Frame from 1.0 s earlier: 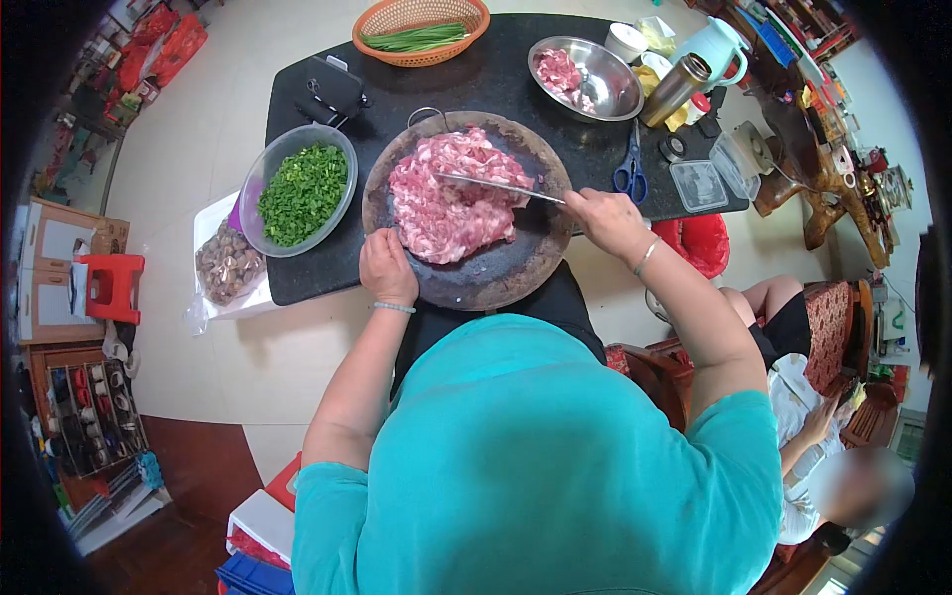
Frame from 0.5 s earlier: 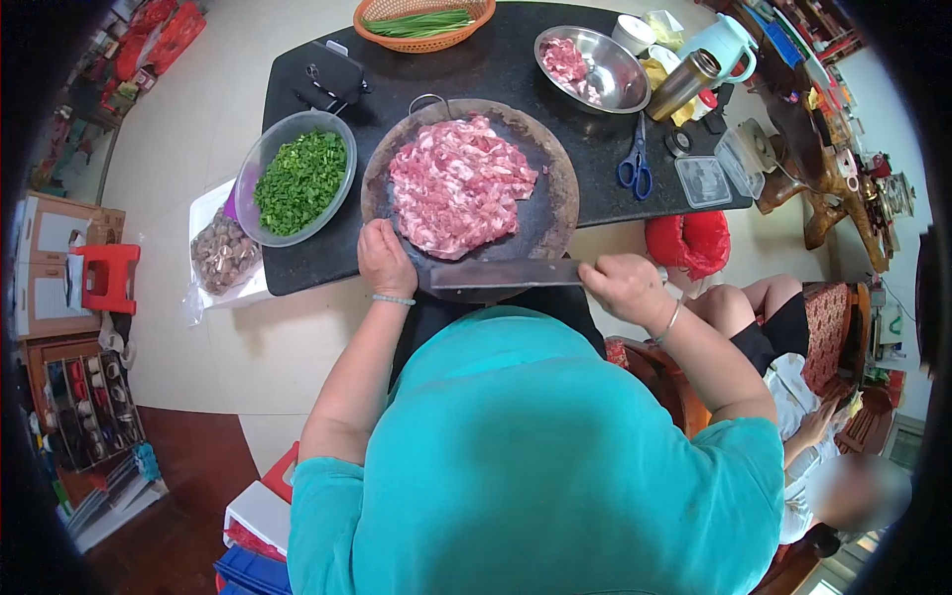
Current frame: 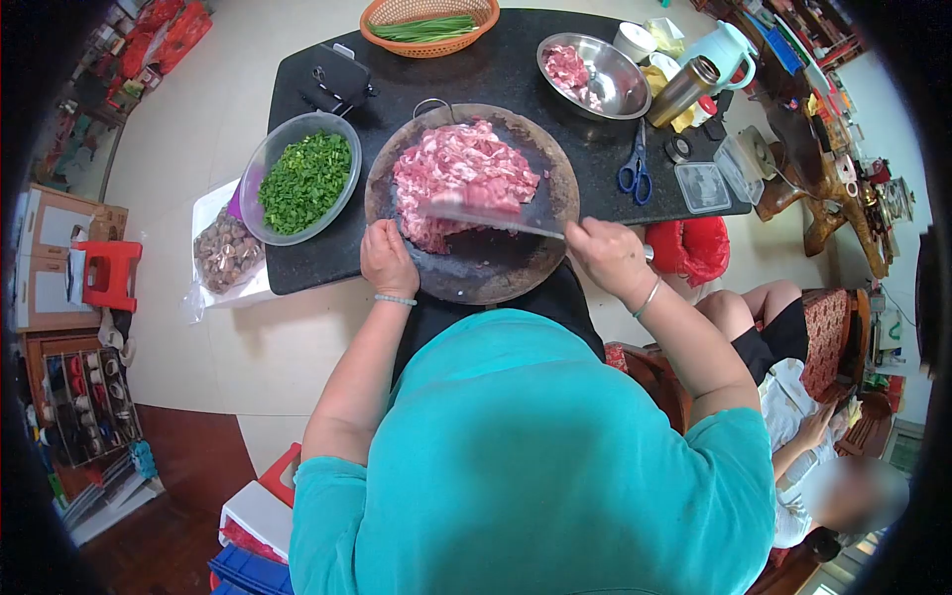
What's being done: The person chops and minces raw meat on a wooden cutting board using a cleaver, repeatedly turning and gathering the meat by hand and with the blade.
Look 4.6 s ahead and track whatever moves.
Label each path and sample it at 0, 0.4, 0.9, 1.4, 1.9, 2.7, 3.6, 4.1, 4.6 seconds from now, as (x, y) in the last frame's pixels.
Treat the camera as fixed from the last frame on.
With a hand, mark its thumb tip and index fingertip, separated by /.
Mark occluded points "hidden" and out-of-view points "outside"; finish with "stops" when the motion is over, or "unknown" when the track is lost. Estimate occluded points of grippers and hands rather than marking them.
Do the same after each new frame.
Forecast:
steel cleaver: (503, 222) (493, 170) (486, 144) (486, 172) (503, 174) (513, 189) (477, 209) (492, 191) (480, 153)
left hand: (392, 223)/(391, 226) (394, 222)/(392, 226) (393, 223)/(393, 227) (397, 223)/(395, 227) (471, 248)/(479, 248) (491, 251)/(506, 250) (438, 227)/(449, 184) (464, 232)/(471, 237) (519, 253)/(516, 250)
right hand: (576, 243)/(575, 236) (548, 208)/(564, 204) (540, 197)/(557, 197) (529, 222)/(540, 213) (528, 266)/(534, 260) (516, 277)/(519, 268) (526, 318)/(520, 303) (512, 291)/(513, 284) (494, 281)/(489, 270)

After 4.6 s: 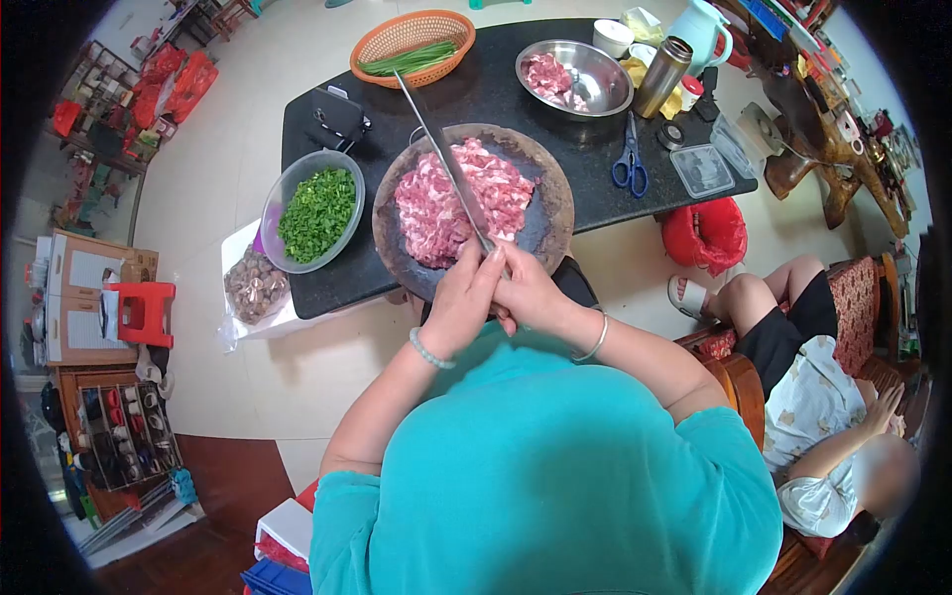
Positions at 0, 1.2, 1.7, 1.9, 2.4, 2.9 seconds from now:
steel cleaver: (451, 168) (457, 168) (433, 167) (450, 199) (448, 168) (462, 204)
left hand: (496, 253)/(499, 252) (495, 243)/(506, 255) (478, 242)/(492, 253) (476, 240)/(496, 258) (482, 240)/(499, 255) (488, 253)/(500, 271)

